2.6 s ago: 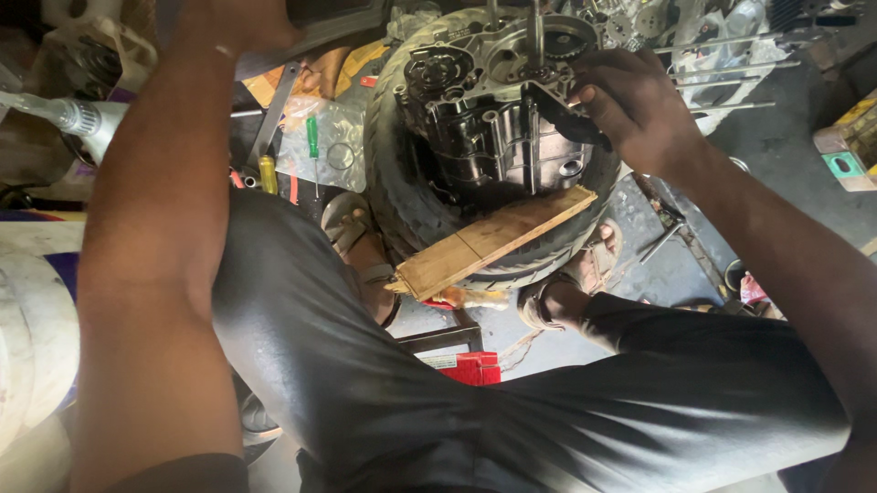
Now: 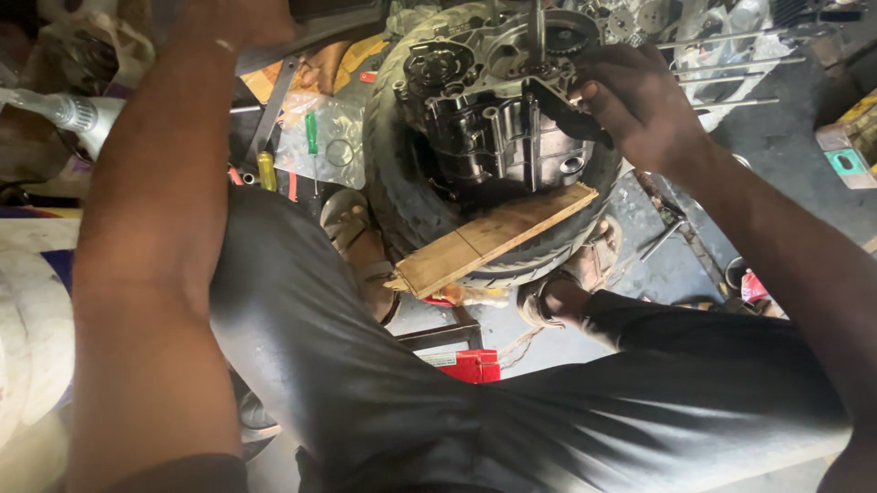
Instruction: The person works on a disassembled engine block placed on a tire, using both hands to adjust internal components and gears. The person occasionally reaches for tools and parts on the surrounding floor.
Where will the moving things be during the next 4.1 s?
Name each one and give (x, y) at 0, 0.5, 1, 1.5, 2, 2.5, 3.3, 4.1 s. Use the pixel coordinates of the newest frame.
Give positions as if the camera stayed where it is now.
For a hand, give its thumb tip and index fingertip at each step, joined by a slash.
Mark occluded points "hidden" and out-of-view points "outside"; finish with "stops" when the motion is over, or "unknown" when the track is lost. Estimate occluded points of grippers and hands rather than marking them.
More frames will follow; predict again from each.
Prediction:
black smartphone: hidden hidden hidden (325, 10) (327, 9) (328, 11) (332, 10) outside

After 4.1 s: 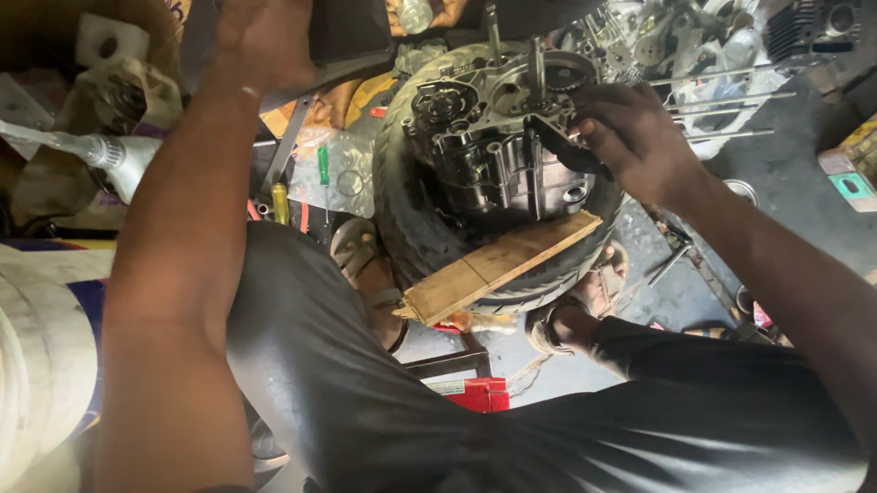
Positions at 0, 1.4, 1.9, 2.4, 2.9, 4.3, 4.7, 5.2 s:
left hand: (336, 69)/outside (313, 75)/outside (318, 79)/outside (319, 79)/outside (313, 73)/outside (317, 78)/outside (314, 80)/outside (311, 73)/outside

